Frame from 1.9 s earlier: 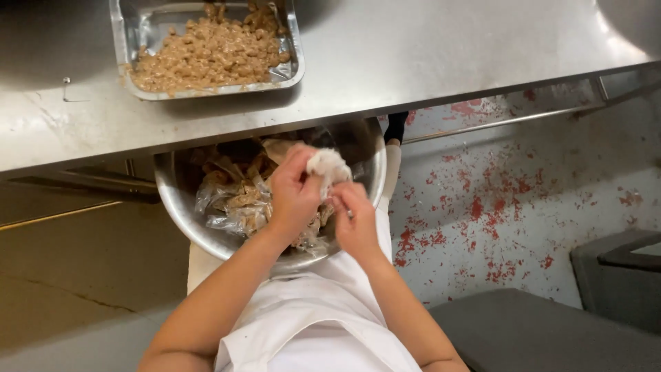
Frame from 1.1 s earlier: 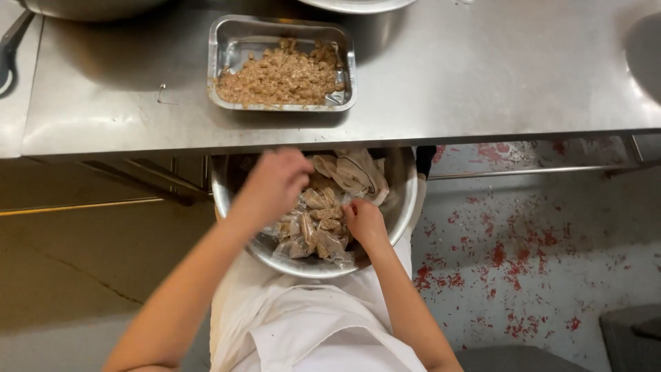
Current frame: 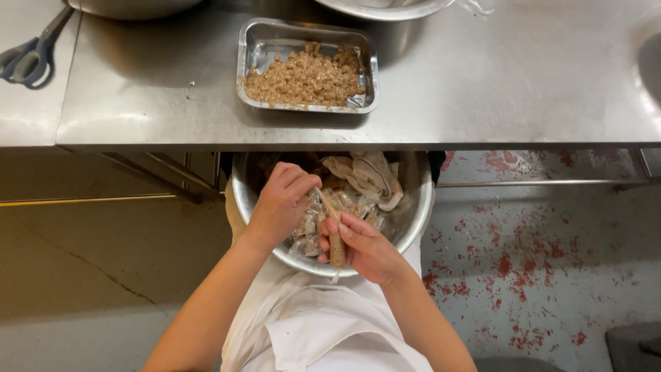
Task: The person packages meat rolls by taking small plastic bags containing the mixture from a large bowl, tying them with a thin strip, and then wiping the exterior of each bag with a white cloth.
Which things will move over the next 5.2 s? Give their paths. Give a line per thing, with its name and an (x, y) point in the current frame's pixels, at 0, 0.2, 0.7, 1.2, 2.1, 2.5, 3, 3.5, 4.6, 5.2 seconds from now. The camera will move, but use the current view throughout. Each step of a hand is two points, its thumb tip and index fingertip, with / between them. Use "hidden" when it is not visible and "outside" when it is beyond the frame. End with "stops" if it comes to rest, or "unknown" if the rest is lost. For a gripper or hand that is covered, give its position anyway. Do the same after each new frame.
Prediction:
white cloth: (368, 178) (368, 178) (368, 178) (368, 178) (368, 178) (368, 178) (368, 178) (368, 178) (395, 202) (382, 185)
meat roll in plastic bag: (337, 240) (343, 234) (353, 235) (413, 203) (329, 231) (342, 230) (338, 242) (363, 232) (418, 208) hidden
left hand: (300, 183)/(319, 185) (323, 210)/(345, 193) (350, 234)/(345, 236) (287, 113)/(292, 84) (330, 207)/(332, 212) (341, 228)/(344, 222) (334, 234)/(333, 239) (365, 225)/(364, 224) (412, 192)/(402, 188) (265, 97)/(272, 53)
right hand: (337, 224)/(329, 232) (344, 218)/(336, 227) (354, 230)/(353, 238) (416, 205)/(405, 215) (340, 213)/(339, 216) (349, 221)/(344, 221) (340, 235)/(345, 233) (362, 232)/(357, 236) (417, 205)/(412, 207) (330, 220)/(332, 223)

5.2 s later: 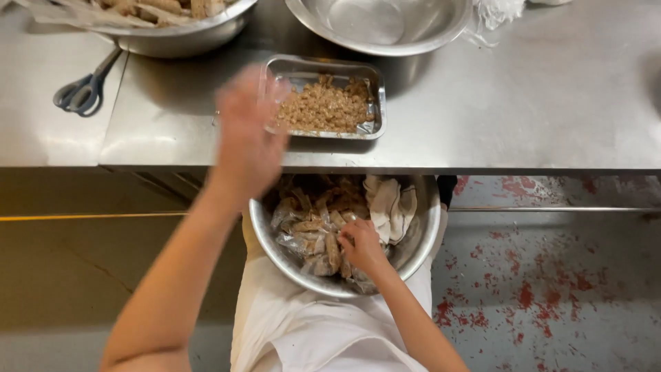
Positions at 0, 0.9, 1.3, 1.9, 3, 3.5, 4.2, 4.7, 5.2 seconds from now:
white cloth: (390, 208) (390, 208) (390, 208) (390, 208) (390, 208) (390, 208) (390, 208) (390, 208) (425, 231)
meat roll in plastic bag: (344, 246) (359, 251) (361, 248) (444, 236) (350, 204) (346, 247) (348, 259) (397, 256) (426, 243)
left hand: (281, 123)/(288, 86) (332, 203)/(347, 208) (351, 242)/(364, 224) (301, 122)/(318, 105) (359, 224)/(365, 241) (351, 224)/(355, 220) (344, 249)/(352, 247) (405, 224)/(404, 224) (424, 235)/(421, 219)
right hand: (340, 237)/(342, 241) (359, 236)/(356, 247) (358, 234)/(345, 234) (449, 223)/(437, 233) (361, 200)/(357, 204) (345, 229)/(345, 225) (352, 245)/(356, 244) (405, 244)/(398, 238) (421, 230)/(419, 224)

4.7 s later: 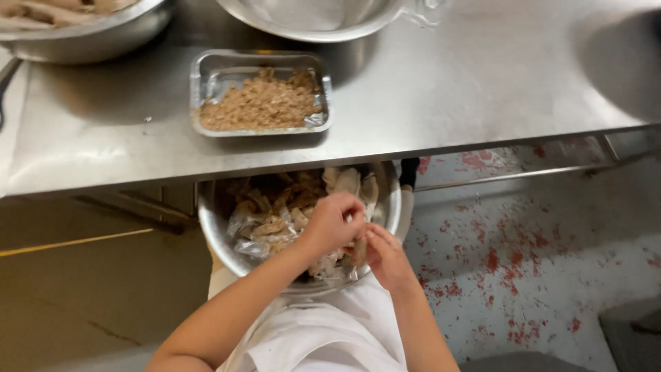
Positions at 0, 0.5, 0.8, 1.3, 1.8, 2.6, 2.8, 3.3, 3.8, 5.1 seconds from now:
white cloth: (351, 186) (382, 221) (378, 194) (348, 202) stops
meat roll in plastic bag: (359, 248) (387, 231) (381, 228) hidden hidden hidden hidden hidden hidden hidden
meat roll in plastic bag: hidden hidden hidden (324, 231) (319, 225) (318, 242) (321, 249) (390, 246) (323, 233) (317, 260)
left hand: (363, 215)/(362, 216) (384, 224)/(380, 208) (369, 180)/(368, 186) (268, 164)/(282, 148) (326, 209)/(328, 199) (311, 232)/(318, 217) (314, 241)/(317, 229) (300, 154)/(306, 142) (321, 227)/(331, 237) (316, 251)/(317, 248)
right hand: (367, 235)/(359, 229) (380, 219)/(379, 213) (374, 220)/(365, 209) (329, 230)/(334, 236) (332, 205)/(324, 204) (317, 231)/(310, 246) (320, 239)/(313, 243) (389, 231)/(380, 245) (311, 220)/(313, 219) (318, 250)/(318, 250)

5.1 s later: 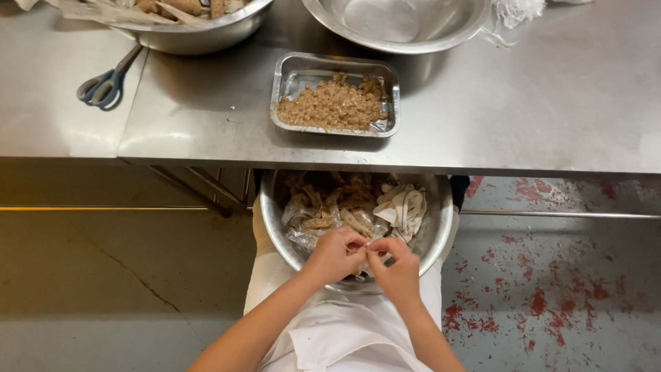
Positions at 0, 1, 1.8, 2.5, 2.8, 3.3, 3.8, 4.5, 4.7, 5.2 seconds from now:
white cloth: (402, 209) (405, 207) (385, 197) stops
meat roll in plastic bag: (365, 259) (411, 227) hidden hidden hidden hidden hidden hidden hidden hidden
meat roll in plastic bag: hidden hidden (373, 252) (359, 243) (364, 238) (368, 245) (472, 250) (358, 245) (333, 243) (351, 226)
left hand: (365, 251)/(367, 248) (410, 206)/(415, 203) (330, 149)/(333, 125) (336, 167)/(343, 184) (323, 177)/(331, 171) (362, 243)/(365, 236) (354, 132)/(358, 106) (351, 210)/(358, 221) (335, 192)/(333, 192) (248, 160)/(252, 158)
right hand: (366, 251)/(368, 250) (413, 220)/(408, 225) (377, 245)/(372, 240) (364, 225)/(359, 232) (368, 226)/(357, 236) (368, 238)/(370, 248) (480, 243)/(464, 247) (370, 220)/(367, 221) (347, 234)/(346, 232) (368, 215)/(363, 214)

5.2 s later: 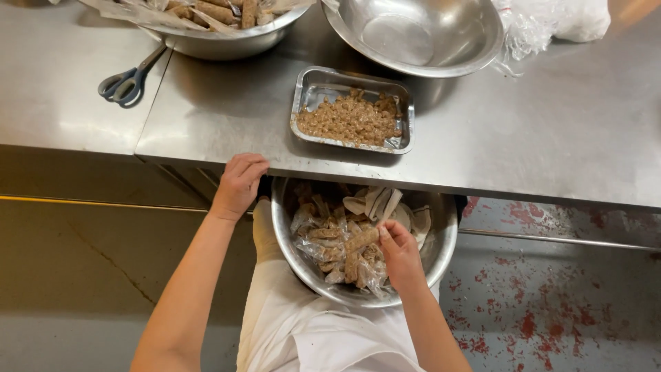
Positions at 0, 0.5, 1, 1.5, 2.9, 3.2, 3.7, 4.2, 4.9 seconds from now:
white cloth: (384, 208) (384, 208) (384, 208) (384, 208) (429, 221) (398, 210) stops
meat roll in plastic bag: (362, 240) (375, 236) (377, 250) (376, 267) (437, 238) (388, 247) hidden hidden hidden
meat roll in plastic bag: hidden hidden hidden hidden hidden hidden (390, 251) (377, 265) (371, 269)
left hand: (265, 167)/(269, 165) (362, 230)/(362, 233) (370, 244)/(377, 241) (375, 256)/(376, 253) (443, 220)/(438, 212) (384, 252)/(397, 238) (341, 268)/(341, 266) (385, 218)/(387, 231) (366, 255)/(373, 245)
right hand: (380, 229)/(376, 228) (379, 225)/(376, 226) (389, 250)/(387, 248) (381, 257)/(385, 253) (440, 239)/(435, 239) (386, 247)/(384, 243) (390, 245)/(392, 242) (389, 245)/(380, 243) (372, 252)/(358, 252)

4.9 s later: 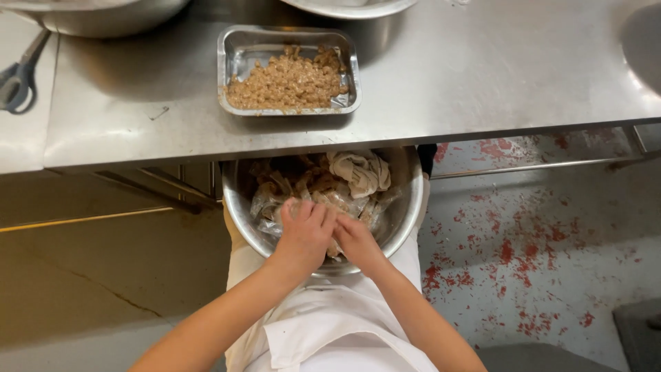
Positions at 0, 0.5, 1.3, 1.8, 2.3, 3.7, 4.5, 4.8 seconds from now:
meat roll in plastic bag: (335, 236) (419, 207) (328, 223) (334, 231) (345, 229) (377, 194) hidden hidden
meat roll in plastic bag: hidden hidden hidden hidden hidden hidden (348, 212) (330, 242)
left hand: (327, 223)/(332, 210) (317, 135)/(321, 120) (322, 200)/(327, 205) (328, 223)/(332, 221) (341, 222)/(346, 216) (392, 208)/(380, 167) (349, 200)/(351, 208) (308, 166)/(315, 178)
right hand: (332, 218)/(318, 221) (422, 206)/(410, 217) (340, 204)/(337, 205) (336, 223)/(333, 221) (345, 223)/(348, 225) (390, 194)/(381, 183) (353, 200)/(345, 206) (337, 224)/(331, 226)

